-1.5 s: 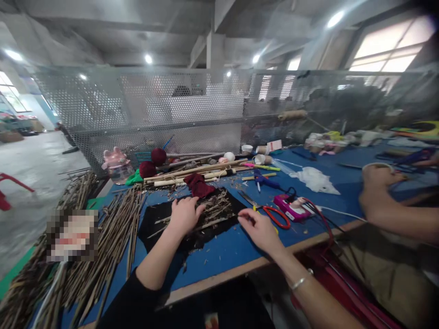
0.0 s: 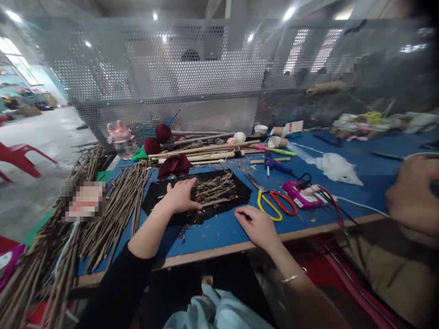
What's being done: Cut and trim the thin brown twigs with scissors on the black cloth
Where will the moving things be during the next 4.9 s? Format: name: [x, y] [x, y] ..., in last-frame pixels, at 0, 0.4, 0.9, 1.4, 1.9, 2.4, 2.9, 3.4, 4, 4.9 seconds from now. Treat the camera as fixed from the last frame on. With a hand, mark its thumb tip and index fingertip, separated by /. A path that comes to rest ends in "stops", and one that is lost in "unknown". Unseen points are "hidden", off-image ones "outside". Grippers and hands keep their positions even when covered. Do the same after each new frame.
bunch of thin brown twigs: [211, 190] [206, 195] [204, 191] [201, 182] [212, 185] [213, 183] [212, 188] [206, 191] [200, 188] [194, 188]
left hand: [203, 206]/[198, 178] [194, 187]/[194, 181] [198, 201]/[197, 179] [194, 186]/[192, 176] [199, 197]/[197, 179] [196, 199]/[191, 189] [196, 184]/[192, 184] [199, 183]/[193, 185] [195, 188]/[191, 189] [186, 183]/[184, 184]
right hand: [238, 213]/[234, 215] [179, 239]/[181, 229] [224, 175]/[225, 178] [214, 189]/[216, 192] [228, 173]/[228, 177] [233, 170]/[232, 175] [228, 174]/[228, 178] [222, 182]/[222, 178] [217, 180]/[209, 178] [210, 182]/[202, 181]

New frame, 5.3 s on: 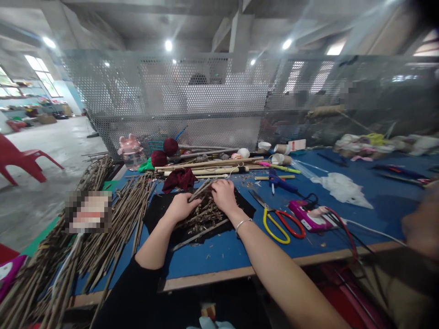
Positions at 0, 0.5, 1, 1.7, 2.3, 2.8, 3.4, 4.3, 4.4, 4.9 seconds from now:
bunch of thin brown twigs: [202, 195] [200, 189] [197, 192] [196, 189] [201, 191] [194, 188] [194, 187] [194, 191] [195, 192] [198, 197]
left hand: [200, 199]/[195, 204] [193, 193]/[193, 191] [190, 192]/[189, 191] [190, 193]/[188, 193] [193, 196]/[195, 195] [187, 195]/[185, 194] [188, 195]/[187, 192] [184, 200]/[184, 198] [186, 200]/[186, 200] [194, 210]/[194, 202]
right hand: [213, 189]/[209, 190] [209, 191]/[205, 192] [211, 192]/[209, 180] [214, 192]/[209, 193] [208, 193]/[205, 195] [221, 200]/[212, 198] [220, 194]/[211, 193] [214, 219]/[212, 213] [211, 219]/[210, 216] [204, 205]/[203, 202]

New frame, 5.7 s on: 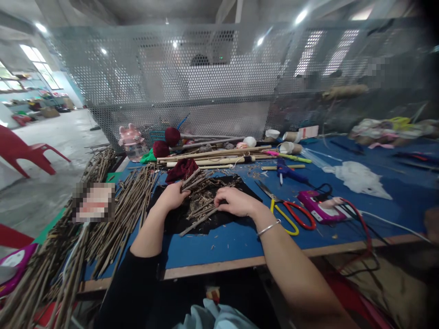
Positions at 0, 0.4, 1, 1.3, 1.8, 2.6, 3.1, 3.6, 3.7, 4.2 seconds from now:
bunch of thin brown twigs: [193, 183] [193, 183] [193, 182] [211, 192] [220, 191] [183, 187] [183, 186] [189, 188] [193, 190] [181, 197]
left hand: [189, 191]/[188, 189] [189, 192]/[189, 188] [190, 189]/[189, 190] [208, 206]/[204, 195] [201, 212]/[204, 197] [171, 205]/[175, 193] [172, 203]/[176, 192] [179, 205]/[181, 191] [186, 207]/[184, 191] [149, 200]/[146, 199]
right hand: [219, 209]/[217, 210] [224, 203]/[219, 203] [215, 193]/[209, 195] [226, 195]/[220, 192] [244, 186]/[239, 183] [232, 186]/[223, 179] [215, 191]/[204, 189] [234, 179]/[234, 178] stops

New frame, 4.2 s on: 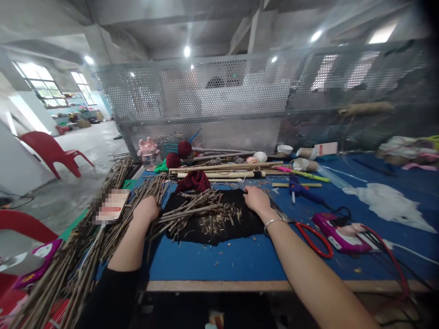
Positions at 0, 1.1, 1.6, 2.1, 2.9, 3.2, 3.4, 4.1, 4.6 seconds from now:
scissors with yellow and red handles: [305, 232] [305, 232] [305, 232] [287, 225] [294, 229] stops
bunch of thin brown twigs: [189, 208] [198, 201] [196, 198] [194, 203] [198, 204] [199, 199] [198, 198] [195, 197] [178, 204]
left hand: [159, 208]/[156, 207] [189, 214]/[187, 204] [191, 211]/[187, 198] [189, 207]/[188, 202] [194, 221]/[191, 197] [188, 213]/[189, 194] [188, 212]/[184, 191] [185, 200]/[184, 202] [206, 197]/[203, 200]
right hand: [246, 195]/[244, 193] [243, 194]/[243, 192] [242, 195]/[243, 189] [279, 223]/[279, 217] [231, 196]/[226, 195] [227, 199]/[222, 195] [226, 197]/[219, 193] [231, 195]/[230, 193] [224, 191]/[222, 189]

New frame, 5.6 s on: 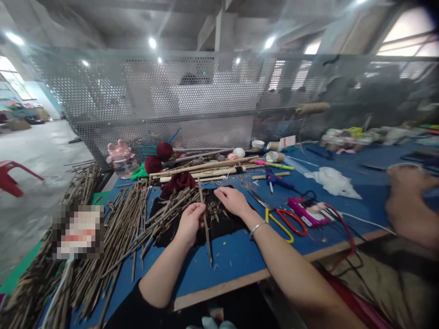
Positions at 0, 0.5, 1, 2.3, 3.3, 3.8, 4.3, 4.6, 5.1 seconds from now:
scissors with yellow and red handles: [275, 216] [270, 215] [272, 223] [223, 209] [223, 212] stops
single thin brown twig: [206, 224] [217, 237] [213, 242] [221, 236] [222, 243] [221, 245] stops
left hand: [207, 205]/[205, 209] [214, 220]/[211, 220] [216, 217]/[213, 222] [217, 209]/[216, 215] [217, 212]/[216, 218] [216, 213]/[216, 220] [216, 213]/[219, 222] stops
right hand: [218, 190]/[218, 196] [268, 222]/[268, 211] [275, 228]/[274, 217] [213, 218]/[211, 201] [212, 215]/[215, 215] [213, 212]/[215, 217] [215, 221]/[209, 209] [214, 218]/[212, 213] [215, 214]/[217, 221]

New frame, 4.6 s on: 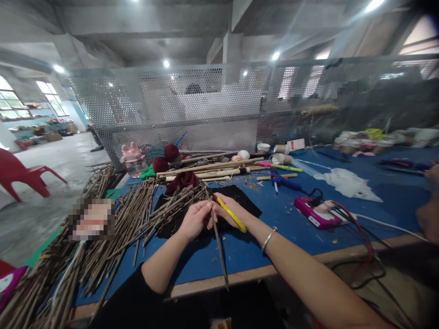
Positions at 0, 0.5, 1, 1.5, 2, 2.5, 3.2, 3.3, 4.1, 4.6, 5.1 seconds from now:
left hand: [213, 202]/[217, 213] [212, 202]/[215, 215] [212, 201]/[211, 208] [213, 201]/[213, 207] [212, 200]/[210, 208] [210, 199]/[210, 210] [212, 201]/[213, 208] [213, 202]/[214, 209] [213, 202]/[213, 211] [210, 201]/[208, 209] [213, 203]/[211, 208]
right hand: [211, 207]/[211, 206] [212, 203]/[215, 213] [209, 211]/[212, 198] [206, 213]/[209, 194] [206, 211]/[213, 207] [207, 206]/[214, 208] [208, 210]/[212, 192] [208, 212]/[212, 190] [208, 211]/[214, 202] [208, 211]/[214, 197] [206, 212]/[211, 201]

